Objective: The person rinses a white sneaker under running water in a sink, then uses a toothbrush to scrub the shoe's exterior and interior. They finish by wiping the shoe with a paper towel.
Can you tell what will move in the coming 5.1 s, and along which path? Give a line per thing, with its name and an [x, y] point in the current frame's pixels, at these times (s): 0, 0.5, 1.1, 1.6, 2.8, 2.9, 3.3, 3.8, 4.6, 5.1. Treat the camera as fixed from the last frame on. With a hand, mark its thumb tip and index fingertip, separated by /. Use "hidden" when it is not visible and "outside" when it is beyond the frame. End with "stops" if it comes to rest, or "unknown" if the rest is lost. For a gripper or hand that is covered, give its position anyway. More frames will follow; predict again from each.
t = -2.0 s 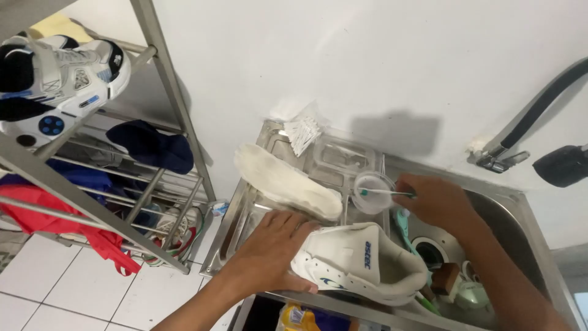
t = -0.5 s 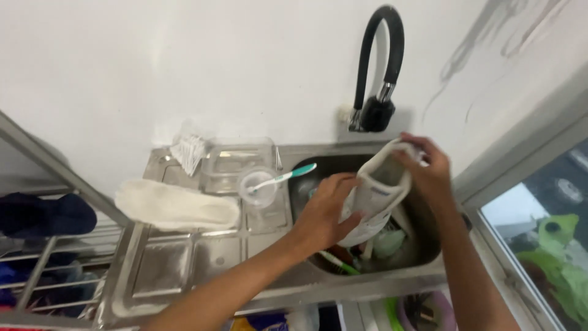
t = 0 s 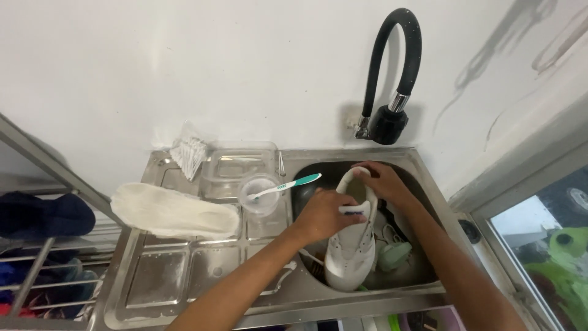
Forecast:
white sneaker with orange sole: [352, 234] [351, 239] [351, 229] [359, 213] [354, 211] [359, 211] [361, 209] [349, 212] [352, 223] [355, 217]
left hand: [364, 219]/[358, 209] [360, 204]/[358, 200] [348, 173]/[357, 171] [336, 175]/[348, 193] [371, 215]/[337, 186] [366, 212]/[343, 189] [329, 192]/[365, 219] [336, 192]/[352, 207] [340, 192]/[333, 208] [345, 198]/[331, 204]
right hand: [351, 170]/[352, 166] [397, 121]/[388, 120] [345, 195]/[350, 193] [379, 171]/[366, 186] [350, 156]/[363, 167] [372, 154]/[376, 162] [374, 183]/[377, 201] [347, 193]/[356, 212] [343, 186]/[357, 203] [335, 190]/[343, 192]

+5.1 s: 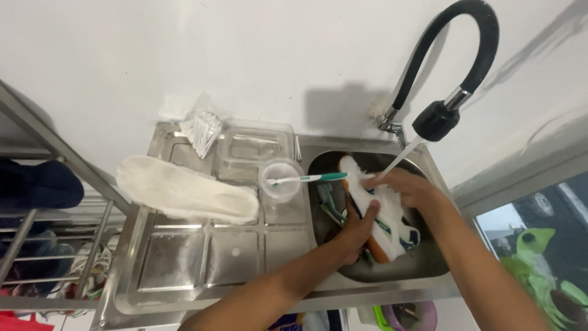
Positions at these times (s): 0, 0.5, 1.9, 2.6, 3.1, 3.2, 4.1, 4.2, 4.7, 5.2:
left hand: [377, 193]/[352, 196] [376, 188]/[356, 197] [352, 182]/[361, 200] [359, 183]/[369, 203] [365, 181]/[377, 200] [376, 180]/[381, 196] [368, 175]/[376, 188] [372, 176]/[380, 188] [372, 184]/[376, 195] [375, 180]/[377, 195]
right hand: [360, 182]/[363, 185] [351, 183]/[356, 190] [372, 201]/[369, 197] [377, 191]/[370, 189] [385, 213]/[386, 209] [388, 217]/[377, 224] [379, 142]/[373, 161] [373, 142]/[363, 160] [387, 211]/[392, 248] [403, 181]/[398, 174]

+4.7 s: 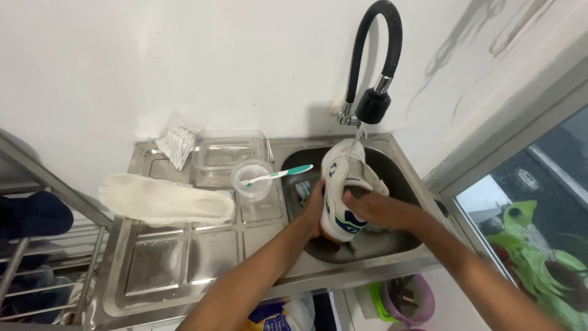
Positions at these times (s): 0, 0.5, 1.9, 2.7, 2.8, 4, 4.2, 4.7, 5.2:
white sneaker with orange sole: [347, 191] [351, 192] [372, 189] [363, 180] [359, 184] [370, 188] [374, 184] [375, 184] [374, 190]
left hand: [331, 171]/[340, 182] [334, 167]/[343, 183] [344, 184]/[345, 191] [356, 172]/[338, 186] [355, 171]/[342, 166] [359, 170]/[356, 188] [365, 176]/[348, 198] [354, 180]/[347, 209] [348, 176]/[346, 179]
right hand: [345, 193]/[358, 228] [362, 166]/[358, 160] [407, 155]/[375, 162] [368, 148]/[381, 176] [366, 151]/[379, 178] [364, 169]/[401, 166] [380, 160]/[399, 171] [366, 166]/[407, 167] [373, 202]/[389, 167]

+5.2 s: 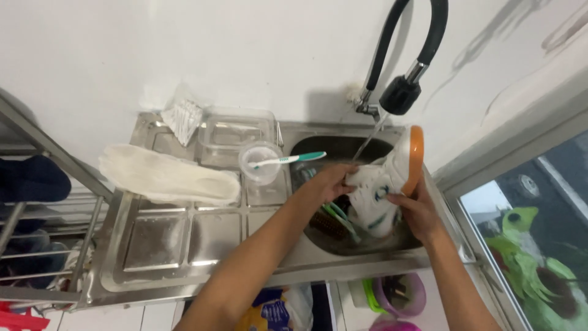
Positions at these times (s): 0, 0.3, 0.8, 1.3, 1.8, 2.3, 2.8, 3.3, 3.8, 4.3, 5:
white sneaker with orange sole: [386, 184] [391, 178] [382, 179] [368, 179] [376, 175] [374, 174] [370, 172] [351, 177] [334, 171] [336, 174] [348, 189]
left hand: [359, 168]/[356, 170] [373, 153]/[372, 175] [364, 154]/[364, 156] [368, 147]/[368, 155] [359, 148]/[355, 152] [362, 178]/[356, 175] [336, 168]/[333, 175] [351, 154]/[340, 160] [333, 150]/[325, 153] [322, 144]/[326, 159] [337, 156]/[339, 177]
right hand: [385, 196]/[405, 161] [392, 191]/[404, 152] [381, 194]/[393, 150] [365, 194]/[369, 161] [378, 172]/[387, 155] [386, 148]/[386, 148] [404, 142]/[381, 144] [382, 139]/[360, 157] [336, 146]/[343, 156] [361, 154]/[351, 149] [359, 142]/[349, 146]

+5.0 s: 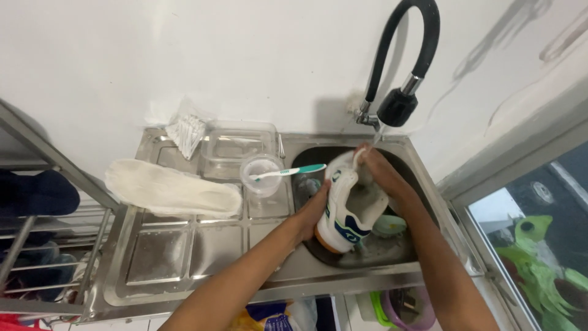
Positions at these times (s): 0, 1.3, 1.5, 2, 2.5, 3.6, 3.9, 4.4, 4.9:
white sneaker with orange sole: [350, 202] [338, 185] [329, 178] [332, 172] [333, 176] [358, 185] [349, 183] [355, 186] [349, 198]
left hand: [337, 171]/[341, 191] [335, 167]/[320, 169] [329, 172]/[315, 165] [322, 167]/[309, 164] [330, 168]/[320, 171] [360, 207]/[332, 180] [354, 198]/[324, 179] [348, 190]/[329, 179] [341, 170]/[342, 191]
right hand: [361, 155]/[351, 158] [345, 175]/[343, 183] [341, 172]/[346, 192] [345, 207]/[341, 199] [354, 180]/[348, 205] [365, 170]/[353, 171] [368, 163]/[355, 167] [374, 151]/[358, 161] [367, 190]/[381, 162]

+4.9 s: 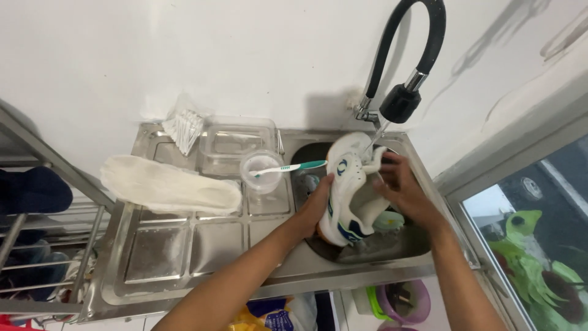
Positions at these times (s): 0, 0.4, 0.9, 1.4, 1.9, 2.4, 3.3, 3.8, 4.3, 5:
white sneaker with orange sole: [350, 190] [366, 196] [408, 176] [395, 167] [396, 183] [397, 175] [343, 185] [342, 181] [352, 184] [366, 195]
left hand: [344, 161]/[343, 183] [342, 171]/[355, 187] [373, 176]/[370, 174] [372, 163]/[360, 187] [382, 164]/[371, 185] [392, 184]/[364, 164] [337, 154]/[349, 168] [335, 159]/[343, 166] [342, 162]/[358, 176] [355, 179]/[359, 200]
right hand: [368, 182]/[382, 154] [414, 169]/[372, 167] [452, 151]/[436, 155] [412, 131]/[431, 155] [404, 158]/[441, 164] [409, 146]/[440, 158] [334, 176]/[361, 172] [328, 192]/[343, 169] [337, 201]/[340, 173] [416, 149]/[384, 152]

